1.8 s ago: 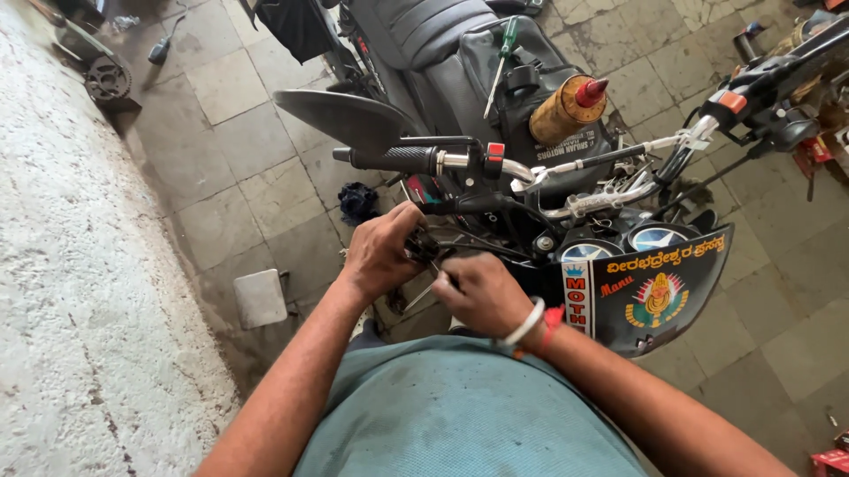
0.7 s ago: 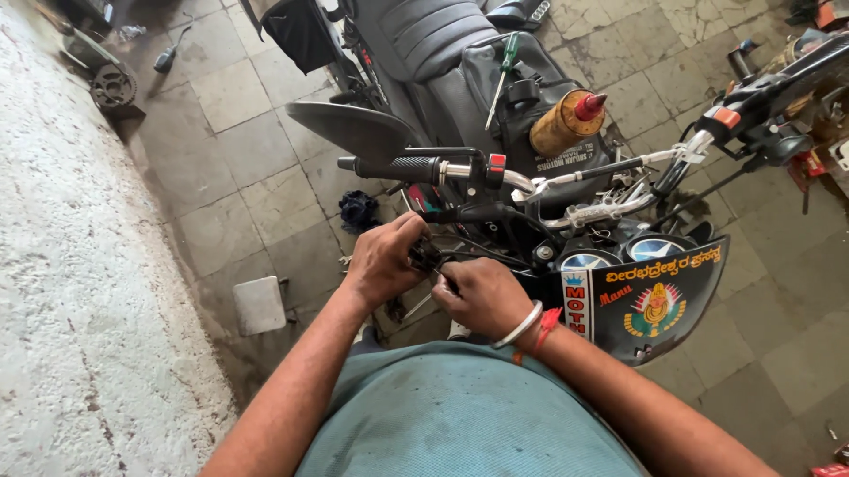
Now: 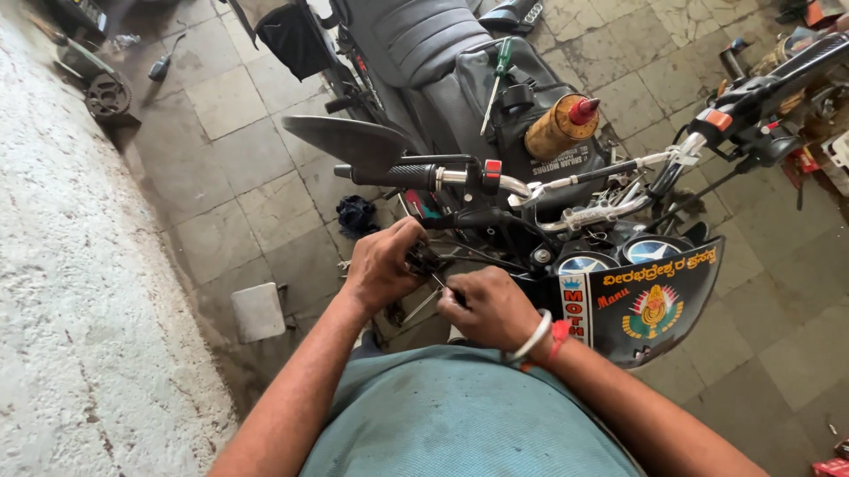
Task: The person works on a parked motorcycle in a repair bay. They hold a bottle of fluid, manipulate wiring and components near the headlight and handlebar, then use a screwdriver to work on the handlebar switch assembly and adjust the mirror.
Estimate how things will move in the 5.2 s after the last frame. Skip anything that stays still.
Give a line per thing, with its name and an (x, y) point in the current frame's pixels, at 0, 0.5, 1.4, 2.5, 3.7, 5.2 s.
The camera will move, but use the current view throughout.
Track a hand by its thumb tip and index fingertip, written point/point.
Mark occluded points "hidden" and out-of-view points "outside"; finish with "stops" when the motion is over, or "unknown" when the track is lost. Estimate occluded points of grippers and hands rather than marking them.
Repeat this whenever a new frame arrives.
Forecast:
black switch housing with red button: (423, 261) (424, 262) (427, 269) (419, 283) (446, 213) hidden
motorcycle handlebar with mirrors: (593, 192) (593, 192) (593, 192) (620, 186) (608, 186) (608, 189)
left hand: (432, 266)/(420, 241) (430, 267)/(421, 241) (440, 283)/(426, 245) (437, 180)/(434, 121) (461, 199)/(436, 145) (461, 202)/(435, 161)
right hand: (444, 297)/(460, 303) (445, 296)/(457, 305) (454, 291)/(467, 255) (415, 305)/(431, 275) (429, 219)/(452, 198) (429, 226)/(453, 189)

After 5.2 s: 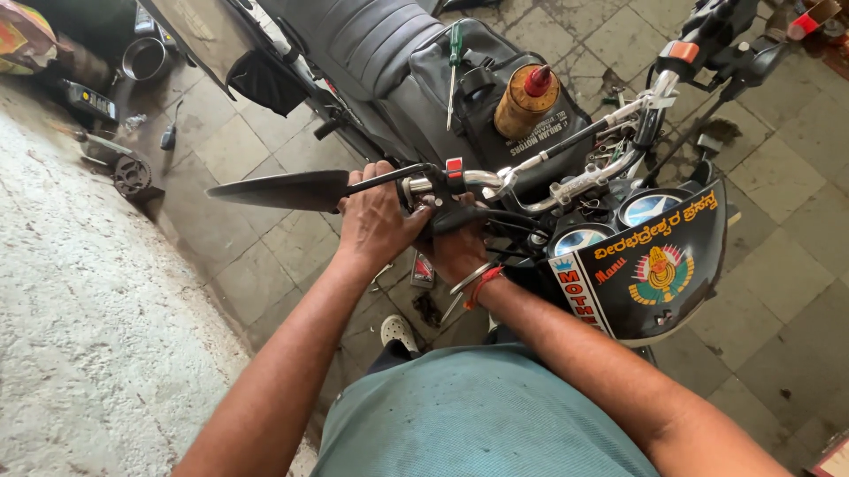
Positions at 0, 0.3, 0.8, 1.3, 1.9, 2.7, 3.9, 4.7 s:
left hand: (431, 210)/(393, 177) (434, 204)/(394, 175) (434, 200)/(394, 180) (431, 209)/(399, 180) (429, 207)/(396, 178) (405, 226)/(390, 179) (406, 214)/(417, 194) (382, 194)/(386, 187)
right hand: (411, 239)/(423, 198) (409, 239)/(424, 201) (410, 239)/(421, 199) (415, 232)/(426, 197) (412, 238)/(421, 199) (414, 234)/(431, 200) (414, 219)/(429, 202) (428, 219)/(431, 204)

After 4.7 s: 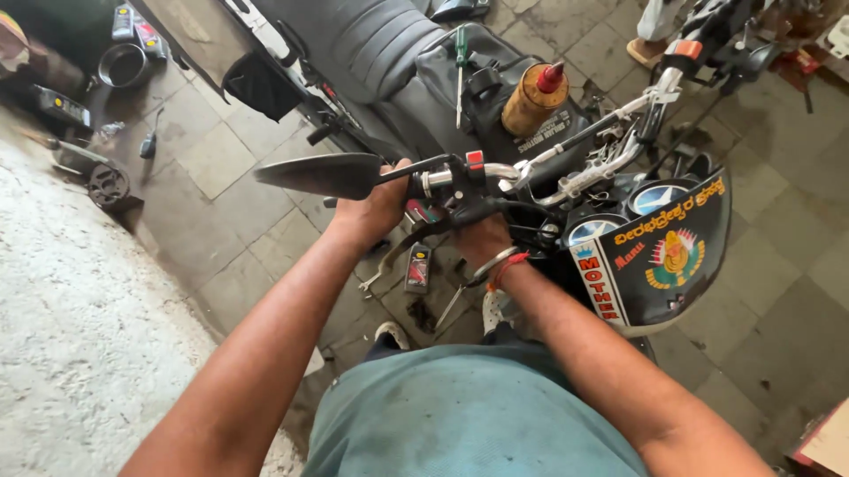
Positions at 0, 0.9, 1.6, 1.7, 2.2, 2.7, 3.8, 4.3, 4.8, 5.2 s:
motorcycle handlebar with mirrors: (584, 154) (584, 155) (586, 153) (586, 153) (580, 140) (564, 127) (562, 122) (555, 121) (550, 119) (557, 113)
left hand: (399, 187)/(403, 180) (400, 203)/(401, 183) (413, 203)/(406, 180) (408, 198)/(406, 186) (424, 224)/(419, 208) (508, 275)/(481, 259) (523, 235)/(542, 245) (538, 244)/(538, 242) (545, 266)/(533, 243) (555, 257)/(540, 246)
right hand: (442, 212)/(445, 198) (439, 215)/(443, 202) (443, 216)/(443, 202) (442, 218)/(442, 202) (456, 229)/(457, 212) (531, 270)/(543, 254) (557, 303)/(540, 286) (545, 326)/(517, 328) (522, 322)/(509, 327) (553, 332)/(519, 319)

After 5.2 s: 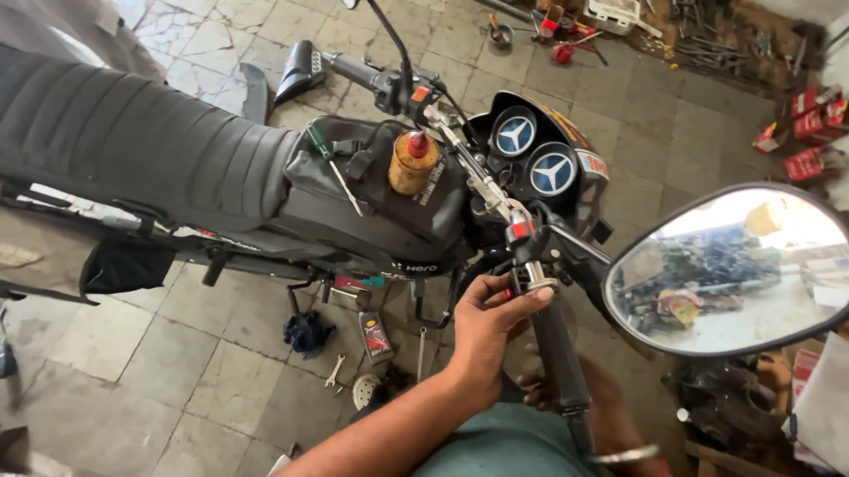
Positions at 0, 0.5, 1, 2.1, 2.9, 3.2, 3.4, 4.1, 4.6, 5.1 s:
black switch housing with red button: (515, 286) (521, 284) (533, 277) (508, 292) (520, 288) (524, 290) (521, 289) (513, 298) (524, 289) (549, 253)
black switch housing cover: (359, 164) (359, 164) (373, 159) hidden (571, 283) (558, 273) (545, 275) (531, 282) (539, 277) (567, 241)
green-handled screwdriver: (333, 167) (333, 167) (333, 167) (333, 167) (333, 167) (333, 167) (333, 167) (333, 167) (333, 167) (352, 144)
motorcycle handlebar with mirrors: (472, 164) (472, 165) (477, 169) (466, 169) (466, 174) (469, 175) (467, 175) (465, 171) (477, 162) (508, 126)
left hand: (544, 295)/(520, 287) (564, 304)/(524, 287) (565, 305)/(527, 288) (555, 297)/(514, 286) (552, 286)/(517, 289) (541, 277)/(522, 292) (554, 282)/(521, 289) (550, 277)/(517, 291) (566, 269)/(530, 285) (599, 232)/(551, 250)
right hand: (559, 342)/(524, 346) (329, 220)/(331, 193) (364, 183)/(361, 165) (730, 341)/(746, 311) (566, 320)/(555, 260) (591, 294)/(578, 256) (575, 292)/(566, 252) (568, 278)/(571, 260) (570, 117)/(561, 99) (329, 111)/(316, 103)

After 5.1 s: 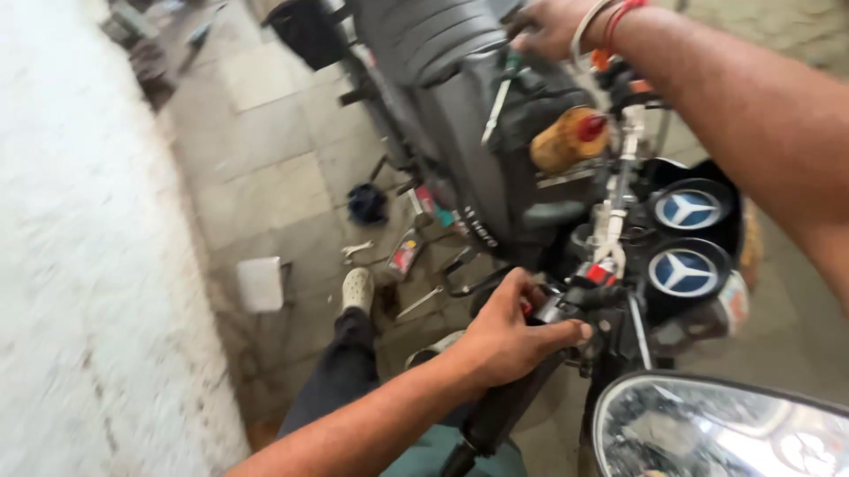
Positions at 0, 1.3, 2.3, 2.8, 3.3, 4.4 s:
black switch housing with red button: (537, 305) (506, 305) (479, 306) stops
black switch housing cover: (557, 309) (525, 304) (495, 303) stops
green-handled screwdriver: (504, 87) outside (482, 257) (564, 281) (606, 299) (575, 285)
motorcycle handlebar with mirrors: (620, 186) (596, 181) (550, 181) stops
left hand: (587, 331)/(542, 306) (551, 316)/(511, 301) (521, 320)/(486, 298) stops
right hand: (517, 47)/(516, 31) outside (660, 330)/(722, 255) (734, 278)/(658, 302) (750, 309)/(678, 305) (737, 276)/(717, 249)

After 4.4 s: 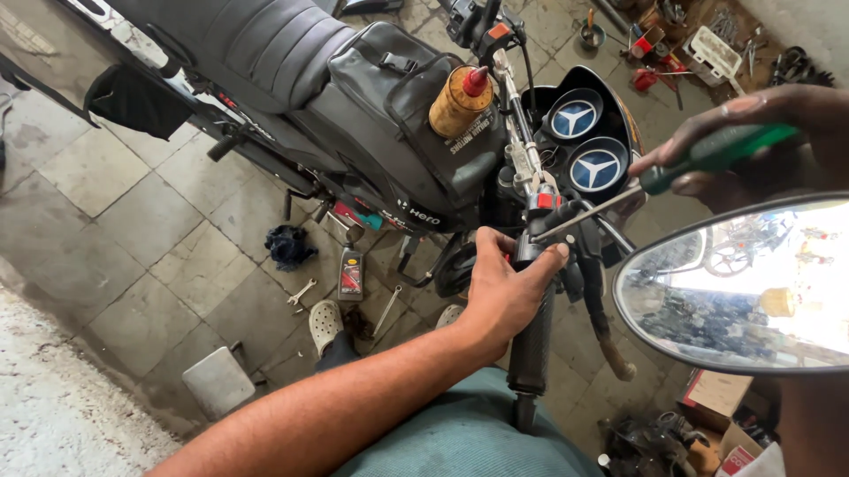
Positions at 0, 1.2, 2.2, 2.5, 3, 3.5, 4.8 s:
green-handled screwdriver: (657, 179) (651, 166) (646, 169) (656, 167) (680, 156) (799, 164) (760, 200)
motorcycle handlebar with mirrors: (520, 122) (518, 121) (521, 118) (524, 115) (527, 122) (524, 112) (564, 118)
left hand: (566, 248)/(519, 251) (564, 246)/(517, 251) (565, 241)/(517, 247) (564, 240)/(517, 246) (555, 242)/(512, 245) (483, 241)/(478, 243) (509, 249)/(507, 224)
right hand: (730, 117)/(695, 105) (689, 146)/(747, 63) (667, 165)/(727, 76) (683, 155)/(726, 80) (669, 154)/(744, 72) (802, 164)/outside (738, 182)/outside

